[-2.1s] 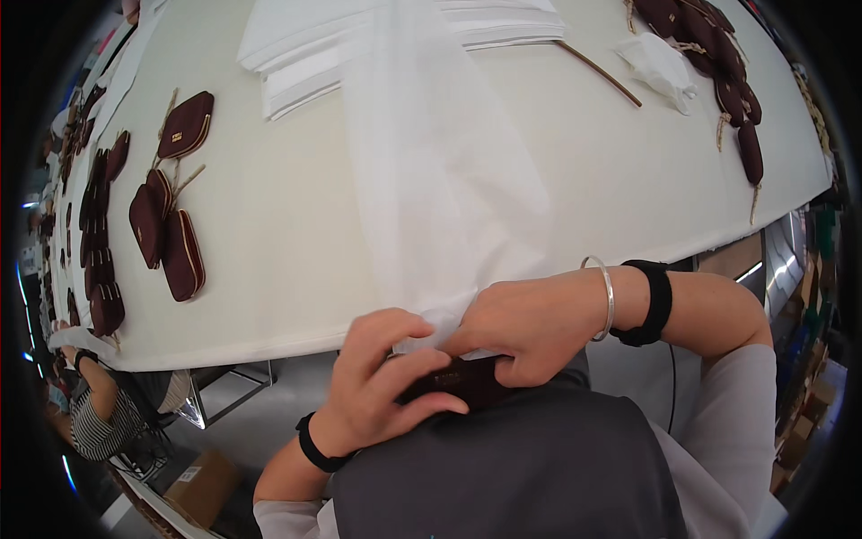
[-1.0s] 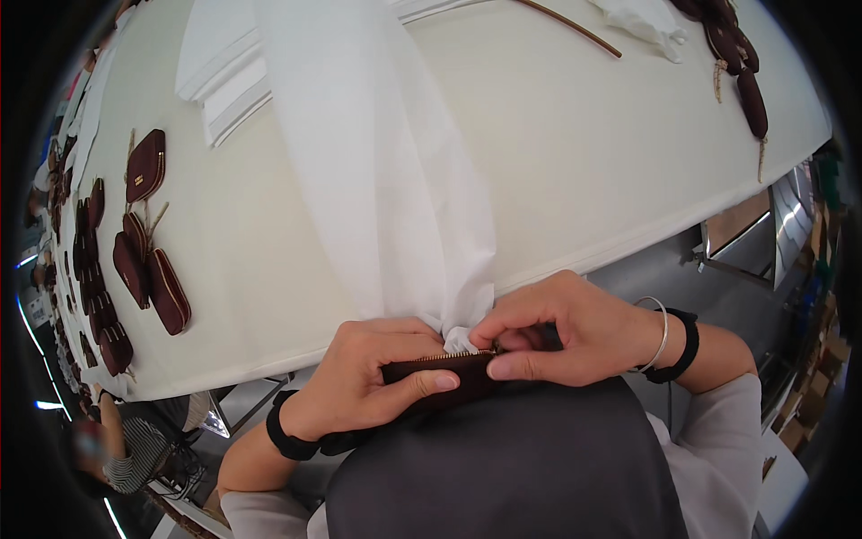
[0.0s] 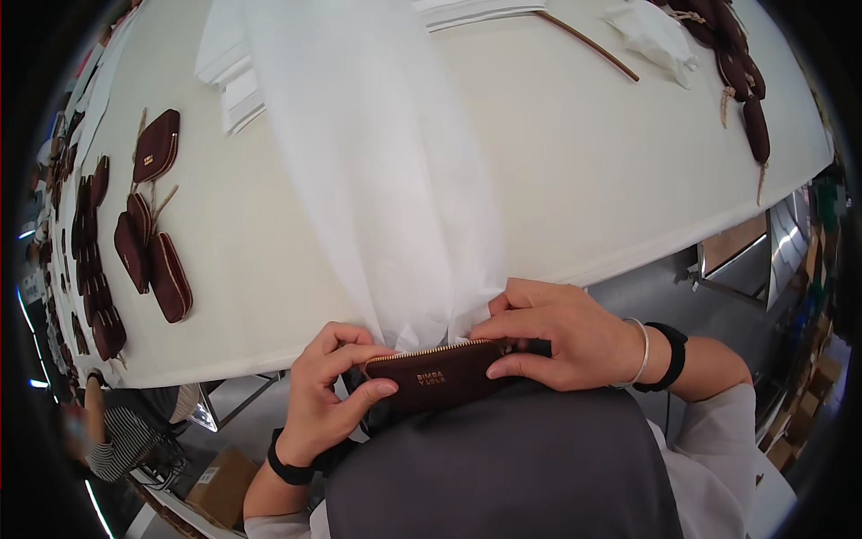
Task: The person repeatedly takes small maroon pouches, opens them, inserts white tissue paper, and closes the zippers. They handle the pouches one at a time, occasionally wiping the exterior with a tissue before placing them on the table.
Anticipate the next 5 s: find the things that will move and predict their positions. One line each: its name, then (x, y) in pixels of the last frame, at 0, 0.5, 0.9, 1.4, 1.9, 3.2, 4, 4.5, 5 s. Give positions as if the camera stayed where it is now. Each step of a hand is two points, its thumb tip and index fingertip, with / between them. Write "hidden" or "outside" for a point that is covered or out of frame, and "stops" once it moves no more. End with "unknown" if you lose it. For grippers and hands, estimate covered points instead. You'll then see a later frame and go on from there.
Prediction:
maroon zippered pouch: (436, 379) (439, 390) (445, 378) (456, 380) (449, 370) (450, 383) (455, 390) (459, 399) (459, 383)
white tissue paper sheet: (393, 175) (401, 185) (380, 177) (432, 166) (409, 158) (443, 199) (421, 218) (444, 258) (438, 253)
left hand: (395, 381)/(390, 355) (389, 389)/(379, 385) (405, 385)/(393, 371) (418, 398)/(405, 374) (413, 372)/(405, 332) (416, 395)/(406, 367) (410, 338)/(412, 310) (403, 378)/(410, 376) (429, 379)/(426, 346)
right hand: (492, 378)/(470, 341) (493, 369)/(486, 367) (501, 352)/(487, 333) (508, 368)/(492, 337) (495, 349)/(462, 285) (504, 367)/(477, 339) (467, 332)/(470, 319) (500, 331)/(483, 337) (507, 343)/(491, 333)

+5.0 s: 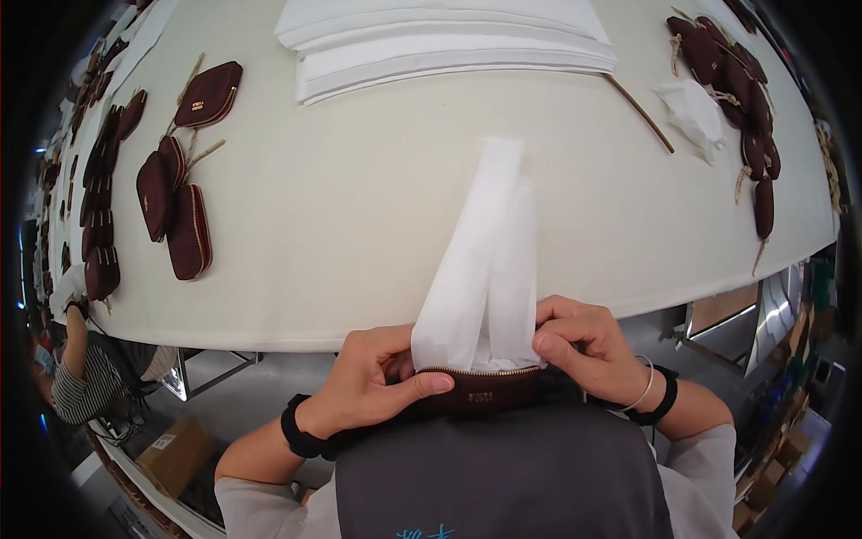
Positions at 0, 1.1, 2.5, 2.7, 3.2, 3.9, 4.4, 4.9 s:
maroon zippered pouch: (480, 391) (478, 409) (479, 413) (482, 405) (477, 385) (498, 393) (487, 392) (459, 357)
white tissue paper sheet: (482, 269) (482, 324) (476, 367) (480, 386) (497, 393) (515, 375) (526, 424) (502, 392)
left hand: (453, 383)/(451, 353) (435, 395)/(433, 380) (460, 433)/(454, 395) (452, 429)/(454, 396) (475, 428)/(499, 363) (487, 415)/(503, 361) (500, 432)/(517, 406) (482, 415)/(494, 387)
right hand: (529, 359)/(516, 349) (515, 366)/(497, 324) (517, 402)/(502, 372) (513, 401)/(498, 368) (509, 407)/(512, 377) (533, 385)/(521, 361) (512, 386)/(512, 377) (477, 341)/(482, 337)

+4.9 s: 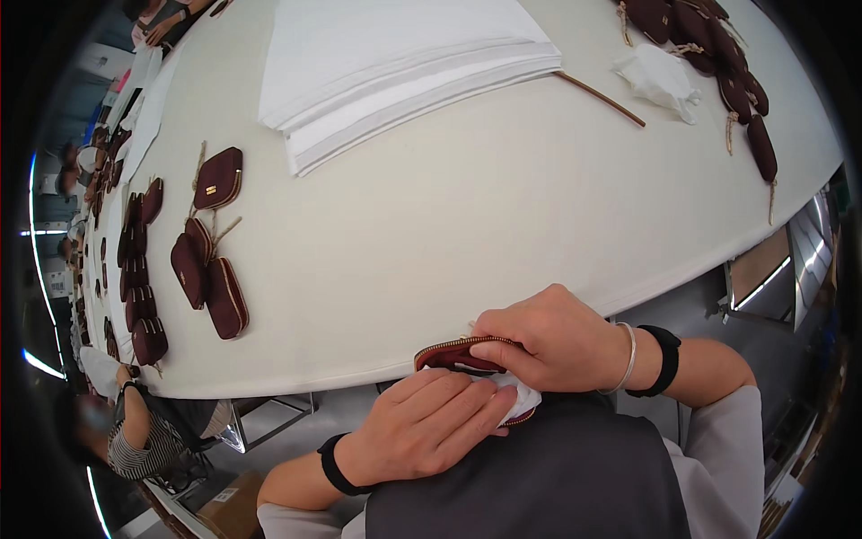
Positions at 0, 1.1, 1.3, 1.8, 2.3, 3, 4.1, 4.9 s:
maroon zippered pouch: (469, 369) (460, 332) (462, 324) (463, 318) (447, 308) (420, 324) (413, 356) (413, 371)
white tissue paper sheet: (515, 396) hidden hidden hidden hidden hidden hidden (404, 331)
left hand: (500, 421)/(504, 393) (451, 297)/(441, 293) (450, 291)/(442, 289) (459, 280)/(447, 277) (449, 270)/(438, 266) (426, 272)/(420, 275) (410, 314)/(402, 316) (410, 352)/(408, 336)
right hand: (482, 352)/(489, 348) (488, 286)/(472, 275) (493, 281)/(479, 270) (485, 277)/(479, 274) (480, 279)/(474, 271) (443, 292)/(442, 283) (452, 359)/(449, 355) (464, 360)/(462, 350)

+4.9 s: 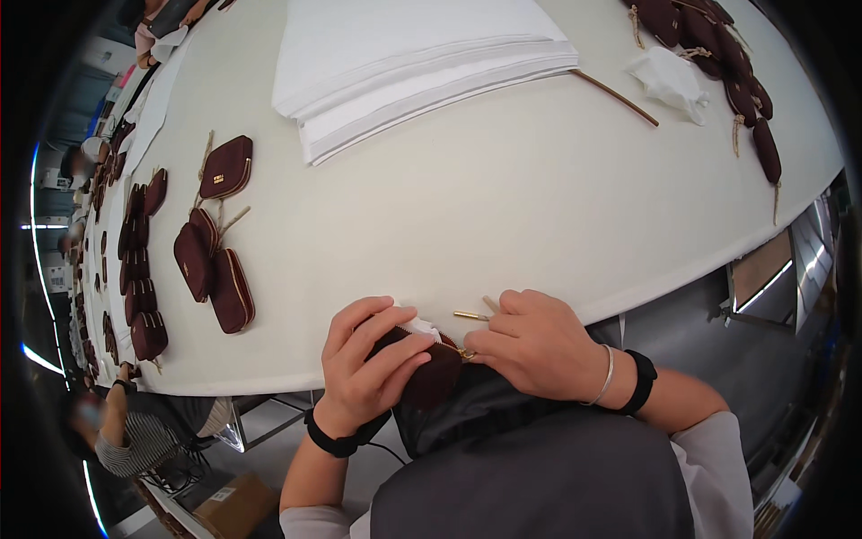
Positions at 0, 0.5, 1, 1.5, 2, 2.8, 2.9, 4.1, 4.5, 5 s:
maroon zippered pouch: (428, 369) (441, 366) (441, 367) (447, 372) (465, 373) (443, 367) (444, 367) (463, 369) (466, 368) (439, 364)
white tissue paper sheet: (420, 327) (427, 330) (433, 332) (440, 334) (465, 347) (448, 345) (446, 344) hidden hidden (429, 340)
left hand: (426, 349)/(425, 333) (429, 346)/(435, 331) (425, 348)/(432, 328) (443, 359)/(431, 321) (459, 362)/(453, 346) (422, 376)/(429, 348) (420, 375)/(430, 349) (454, 361)/(467, 328) (454, 364)/(452, 342) (432, 359)/(412, 326)
right hand: (480, 358)/(479, 348) (483, 358)/(489, 348) (464, 335)/(461, 324) (489, 352)/(485, 332) (511, 356)/(513, 343) (479, 376)/(467, 345) (476, 375)/(466, 346) (517, 351)/(504, 341) (511, 336)/(519, 335) (488, 345)/(499, 333)

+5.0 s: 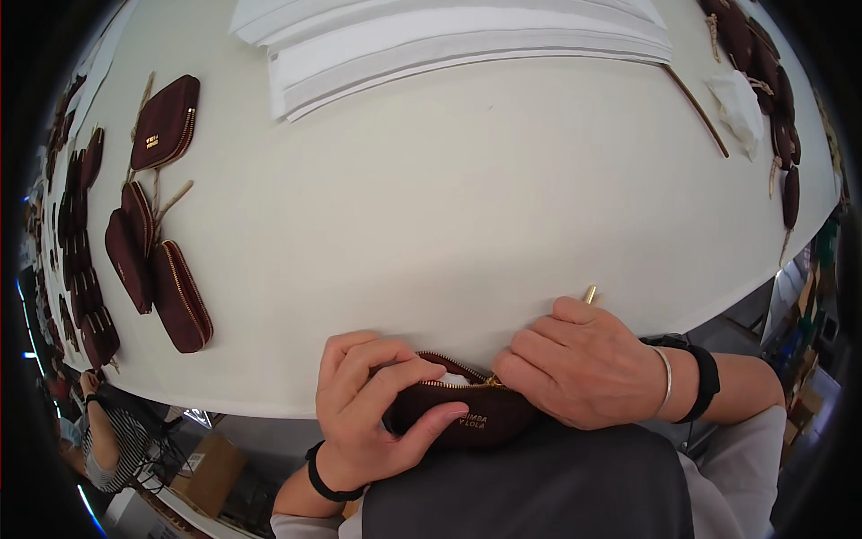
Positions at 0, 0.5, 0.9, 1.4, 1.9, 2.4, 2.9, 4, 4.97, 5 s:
maroon zippered pouch: (465, 408) (483, 432) (487, 475) (528, 479) (559, 478) (556, 475) (557, 481) (538, 475) (493, 357) (501, 356)
white tissue paper sheet: (453, 380) (464, 407) (486, 463) (525, 471) (549, 469) (574, 467) (575, 472) hidden hidden hidden
left hand: (453, 398)/(435, 367) (474, 436)/(454, 410) (492, 512)/(498, 469) (544, 498)/(545, 488) (567, 482)/(558, 481) (570, 491)/(583, 467) (577, 482)/(610, 450) (550, 474)/(552, 447) (427, 325)/(439, 231) (434, 328)/(445, 230)
right hand: (519, 382)/(536, 372) (481, 413)/(503, 402) (538, 485)/(530, 469) (585, 481)/(585, 470) (607, 474)/(610, 479) (610, 461)/(618, 467) (620, 467)/(619, 472) (602, 479)/(608, 461) (541, 416)/(533, 326) (533, 414)/(525, 323)

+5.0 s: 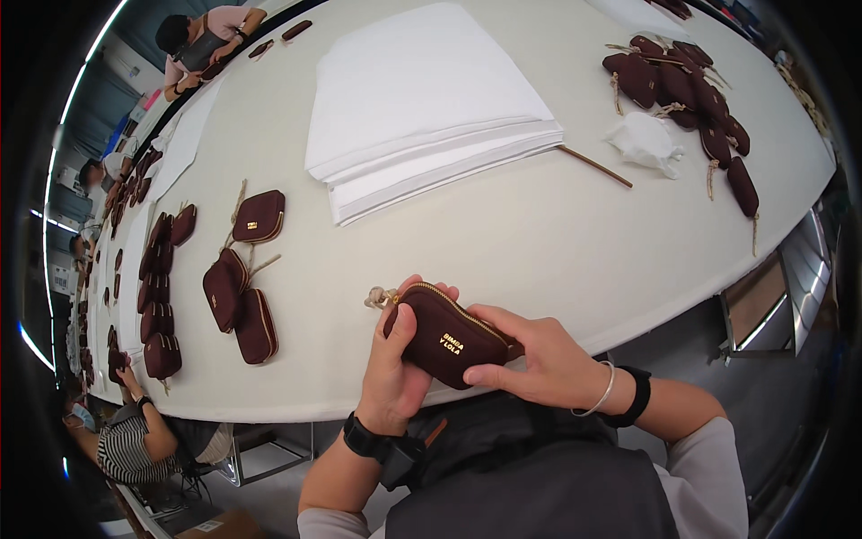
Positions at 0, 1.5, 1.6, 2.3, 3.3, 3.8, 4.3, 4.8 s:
maroon zippered pouch: (448, 337) (425, 269) (423, 271) (416, 283) (390, 286) (386, 289) (402, 319) (402, 319)
white tissue wiping pad: (646, 143) (641, 143) (638, 142) (440, 244) (408, 278) (411, 275) (376, 287) (391, 230)
left hand: (401, 304)/(420, 277) (413, 299)/(384, 252) (414, 301)/(385, 254) (405, 306)/(397, 273) (406, 304)/(388, 268) (397, 303)/(384, 267) (366, 296)/(342, 261) (365, 296)/(344, 262)
right hand: (470, 371)/(464, 319) (638, 154)/(643, 116) (632, 155)/(638, 117) (477, 295)/(419, 209) (446, 309)/(402, 240) (441, 310)/(395, 253) (416, 306)/(364, 245) (426, 251)/(410, 162)

